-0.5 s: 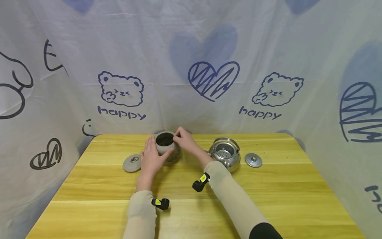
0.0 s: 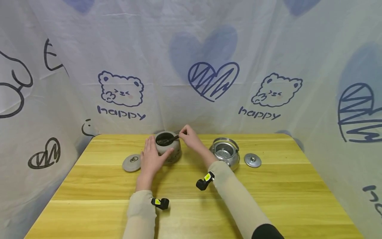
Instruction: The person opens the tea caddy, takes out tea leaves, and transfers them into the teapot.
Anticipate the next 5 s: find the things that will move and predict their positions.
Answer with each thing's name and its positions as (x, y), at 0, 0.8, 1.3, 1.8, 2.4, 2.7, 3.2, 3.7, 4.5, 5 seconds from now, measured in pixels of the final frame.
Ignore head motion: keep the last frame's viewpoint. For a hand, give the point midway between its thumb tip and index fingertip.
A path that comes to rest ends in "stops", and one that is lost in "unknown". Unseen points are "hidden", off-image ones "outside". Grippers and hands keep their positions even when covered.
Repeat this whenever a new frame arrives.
black tea scoop: (174, 138) (176, 137) (177, 136) (178, 136) (184, 136) (193, 137) (211, 143) (234, 146) (238, 152) (238, 153)
right hand: (180, 134) (183, 133) (183, 134) (184, 134) (191, 133) (199, 135) (218, 141) (240, 146) (241, 151) (238, 152)

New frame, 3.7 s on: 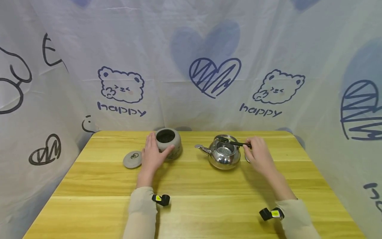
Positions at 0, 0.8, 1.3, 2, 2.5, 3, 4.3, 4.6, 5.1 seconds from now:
black tea scoop: (235, 143) (239, 150) (239, 150) (238, 150) (240, 149) (242, 146) (193, 129) (182, 129) (177, 130)
right hand: (241, 143) (242, 149) (239, 149) (238, 150) (239, 149) (240, 145) (195, 128) (185, 127) (178, 128)

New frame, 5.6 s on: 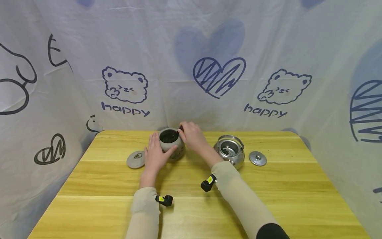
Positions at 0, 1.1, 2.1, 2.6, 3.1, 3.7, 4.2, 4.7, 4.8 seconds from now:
black tea scoop: (179, 130) (176, 135) (179, 133) (182, 133) (187, 131) (198, 134) (217, 137) (239, 141) (241, 142)
right hand: (179, 128) (177, 133) (182, 131) (189, 129) (195, 128) (209, 132) (228, 136) (248, 140) (251, 141)

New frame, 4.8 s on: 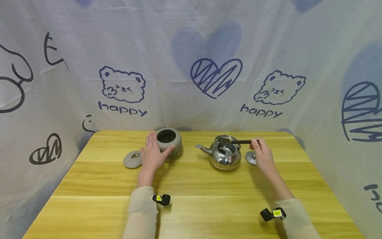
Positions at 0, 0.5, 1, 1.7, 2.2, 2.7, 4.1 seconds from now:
black tea scoop: (238, 141) (242, 146) (242, 147) (240, 147) (239, 146) (239, 145) (264, 136)
right hand: (247, 141) (251, 145) (250, 146) (247, 146) (246, 146) (246, 146) (272, 140)

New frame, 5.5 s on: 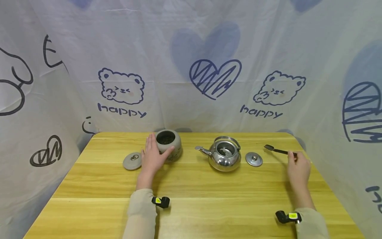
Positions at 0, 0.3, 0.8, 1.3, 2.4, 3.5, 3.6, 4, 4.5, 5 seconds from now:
black tea scoop: (281, 151) (280, 154) (276, 158) (275, 163) (273, 167) stops
right hand: (284, 151) (284, 152) (278, 161) (274, 168) (272, 160) (267, 150) (264, 150) (250, 152) (231, 152) (226, 148)

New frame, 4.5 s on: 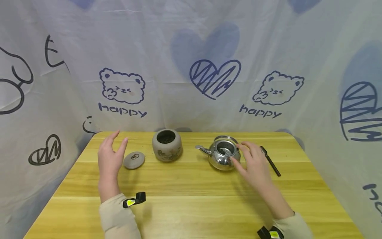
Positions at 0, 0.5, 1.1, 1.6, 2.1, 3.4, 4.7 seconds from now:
round steel teapot lid: (255, 157) (255, 157) (255, 157) (255, 157) (253, 156) (257, 154) (239, 139)
left hand: (126, 134) (123, 139) (134, 135) (152, 139) (176, 150) (210, 152) unknown
right hand: (231, 151) (226, 147) (240, 143) (247, 149) (249, 153) (253, 150) (238, 137)

